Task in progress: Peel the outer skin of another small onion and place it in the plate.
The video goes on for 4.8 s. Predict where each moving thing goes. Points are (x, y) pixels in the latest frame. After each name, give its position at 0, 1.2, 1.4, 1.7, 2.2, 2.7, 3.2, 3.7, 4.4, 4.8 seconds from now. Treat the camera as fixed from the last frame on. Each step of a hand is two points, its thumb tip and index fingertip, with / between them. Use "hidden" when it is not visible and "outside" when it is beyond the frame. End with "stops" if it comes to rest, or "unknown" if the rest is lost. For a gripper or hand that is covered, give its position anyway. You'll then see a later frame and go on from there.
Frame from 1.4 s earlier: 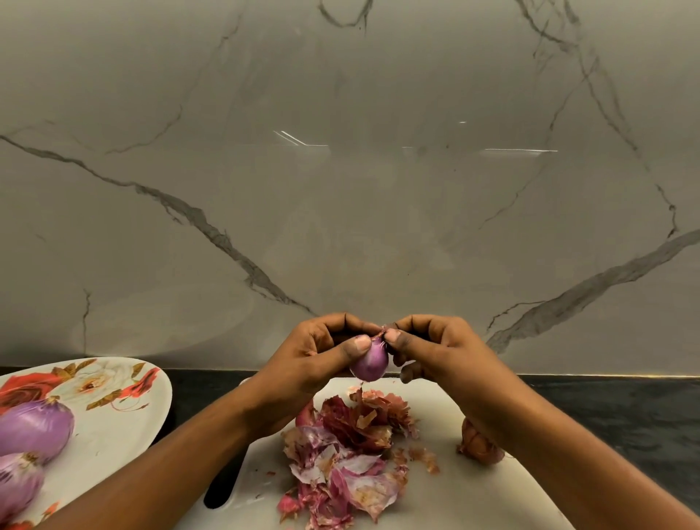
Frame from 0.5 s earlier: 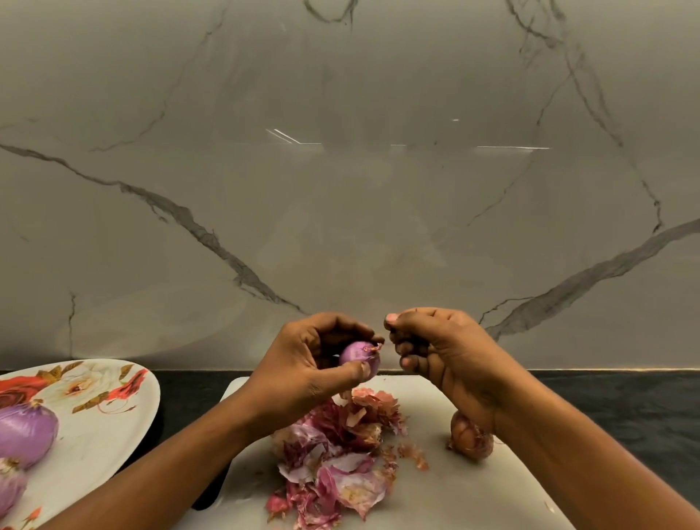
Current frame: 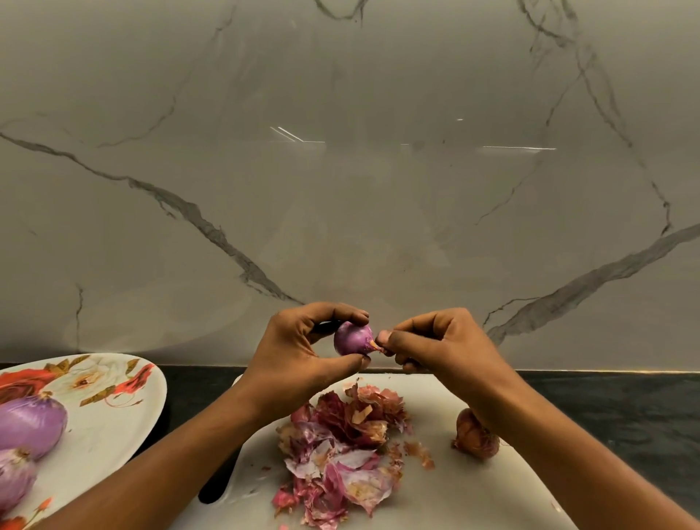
small purple onion: (353, 339) (350, 326) (353, 332) (355, 342) (357, 336) (361, 337) (361, 343) (358, 341) (368, 354) (345, 330)
left hand: (365, 360)/(365, 319) (364, 349)/(354, 302) (367, 351)/(356, 311) (371, 356)/(364, 320) (369, 352)/(362, 317) (357, 329)/(365, 314) (360, 333)/(367, 319) (351, 311)/(374, 328) (363, 326)/(378, 336) (336, 301)/(357, 310)
right hand: (380, 337)/(380, 345) (386, 339)/(391, 341) (387, 339)/(386, 332) (377, 344)/(372, 333) (391, 334)/(380, 322) (387, 328)/(377, 325) (383, 329)/(378, 330) (405, 307)/(395, 325) (388, 324)/(386, 345) (404, 311)/(409, 346)

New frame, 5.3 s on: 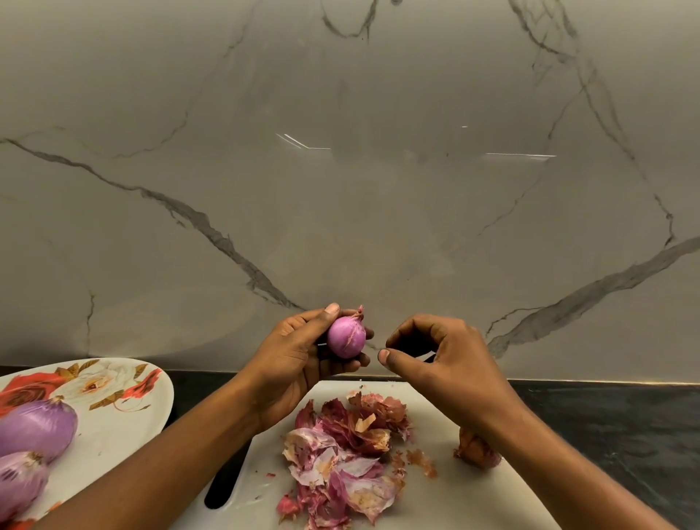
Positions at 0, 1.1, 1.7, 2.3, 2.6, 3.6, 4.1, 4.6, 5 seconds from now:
small purple onion: (347, 337) (356, 344) (364, 333) (360, 338) (362, 333) (363, 329) (364, 335) (371, 343) (379, 345)
left hand: (335, 308)/(360, 316) (344, 314)/(359, 328) (358, 343)/(367, 312) (369, 353)/(372, 320) (354, 336)/(367, 312) (363, 348)/(368, 308) (357, 338)/(368, 314) (367, 351)/(374, 321) (373, 359)/(380, 322)
right hand: (380, 352)/(387, 351) (354, 364)/(362, 323) (376, 350)/(371, 314) (380, 355)/(374, 346) (383, 344)/(376, 336) (389, 337)/(383, 354) (389, 353)/(400, 347) (388, 343)/(383, 331) (392, 343)/(388, 328)

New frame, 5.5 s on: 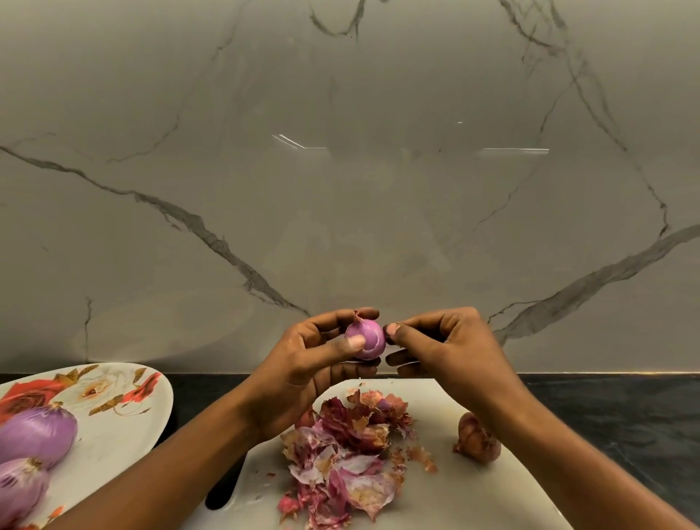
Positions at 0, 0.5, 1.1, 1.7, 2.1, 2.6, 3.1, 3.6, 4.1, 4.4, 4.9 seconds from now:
small purple onion: (365, 339) (368, 343) (370, 347) (371, 348) (371, 348) (375, 337) (370, 331) (377, 341) (363, 324) (367, 335) (371, 342)
left hand: (361, 342)/(377, 317) (365, 349)/(371, 320) (366, 354)/(374, 323) (374, 364)/(377, 329) (376, 364)/(377, 328) (363, 346)/(373, 316) (361, 343)/(367, 312) (370, 358)/(377, 323) (349, 320)/(361, 304) (354, 334)/(371, 311) (375, 353)/(379, 319)
right hand: (394, 330)/(386, 333) (379, 343)/(373, 329) (395, 336)/(377, 342) (377, 353)/(392, 375) (390, 342)/(383, 346) (407, 319)/(402, 322) (389, 323)/(384, 338) (385, 346)/(382, 345) (401, 334)/(387, 338) (385, 333)/(380, 342) (389, 350)/(387, 343)

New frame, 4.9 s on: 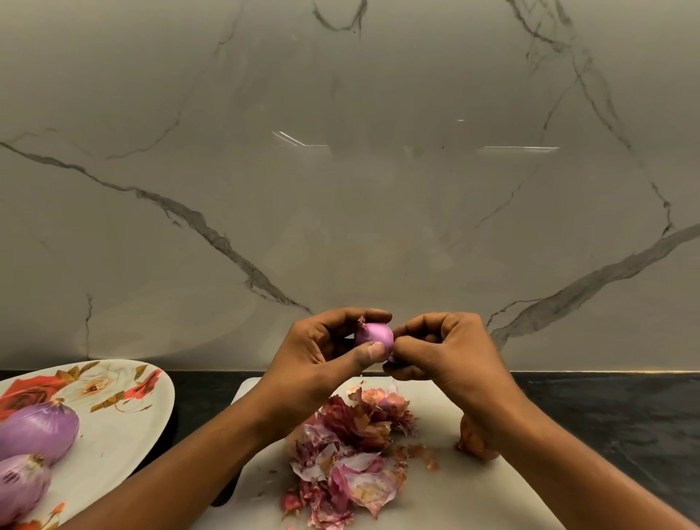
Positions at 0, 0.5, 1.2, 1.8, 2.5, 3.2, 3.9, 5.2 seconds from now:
small purple onion: (374, 340) (364, 328) (366, 329) (370, 335) (363, 322) (370, 330) (373, 334) (377, 346)
left hand: (378, 351)/(382, 317) (351, 320)/(365, 311) (365, 343)/(349, 323) (370, 354)/(365, 313) (355, 315)/(361, 310) (358, 326)/(371, 312) (363, 328)/(378, 306) (376, 349)/(384, 333)
right hand: (391, 348)/(390, 341) (402, 338)/(392, 333) (383, 335)/(379, 335) (385, 346)/(382, 332) (402, 345)/(385, 326) (380, 351)/(375, 312) (405, 333)/(389, 319) (388, 346)/(376, 327)

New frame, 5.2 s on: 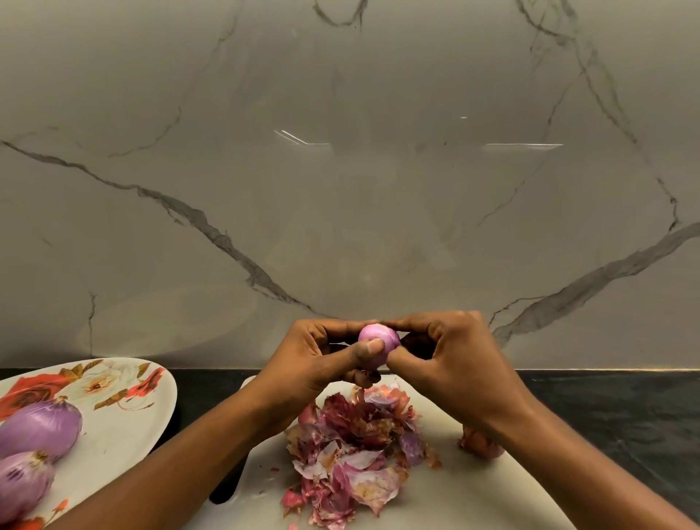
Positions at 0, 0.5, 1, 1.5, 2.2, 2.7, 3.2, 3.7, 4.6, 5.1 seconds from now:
small purple onion: (378, 343) (368, 327) (370, 337) (372, 343) (373, 341) (366, 332) (363, 341) (363, 342) (355, 321) (207, 358)
left hand: (377, 347)/(386, 330) (360, 319)/(378, 316) (367, 326)/(383, 326) (372, 335)/(375, 337) (370, 338)/(387, 326) (368, 362)/(367, 314) (368, 372)/(362, 326) (363, 372)/(360, 327) (363, 331)/(355, 299) (211, 386)/(209, 335)
right hand: (389, 344)/(377, 324) (395, 339)/(383, 328) (384, 354)/(370, 315) (378, 357)/(363, 323) (408, 322)/(395, 314) (403, 329)/(386, 324) (383, 346)/(378, 328) (378, 355)/(374, 325) (394, 352)/(370, 338) (366, 407)/(354, 388)

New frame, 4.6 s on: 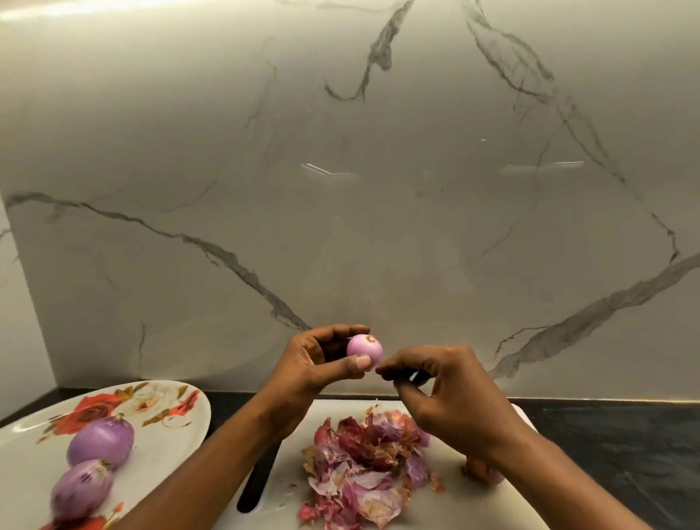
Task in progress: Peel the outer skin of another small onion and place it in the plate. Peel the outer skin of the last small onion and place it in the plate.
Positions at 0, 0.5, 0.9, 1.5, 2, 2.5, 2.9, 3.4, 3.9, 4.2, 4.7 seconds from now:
small purple onion: (364, 351) (237, 384) (20, 458) (36, 492) (36, 492) hidden hidden hidden hidden hidden hidden
small reddish-brown onion: (485, 467) (485, 467) (485, 467) (485, 467) (485, 467) (485, 467) (485, 467) (445, 415) (425, 389) (419, 385) (423, 376)
left hand: (371, 361)/(365, 331) (240, 408)/(239, 364) (44, 454)/(34, 433) (2, 423)/(11, 407) (292, 381)/(294, 378) (429, 371)/(429, 380) (435, 389)/(433, 396) (463, 459)/(451, 391) (444, 410)/(421, 382) (437, 407)/(417, 380) (439, 395)/(421, 372)
right hand: (399, 380)/(377, 367) (372, 430)/(360, 412) (374, 436)/(356, 419) (370, 422)/(353, 419) (436, 366)/(425, 361) (466, 393)/(451, 383) (504, 482)/(452, 437) (448, 432)/(437, 406) (438, 371)/(430, 380) (429, 389)/(423, 369) (439, 361)/(431, 365)

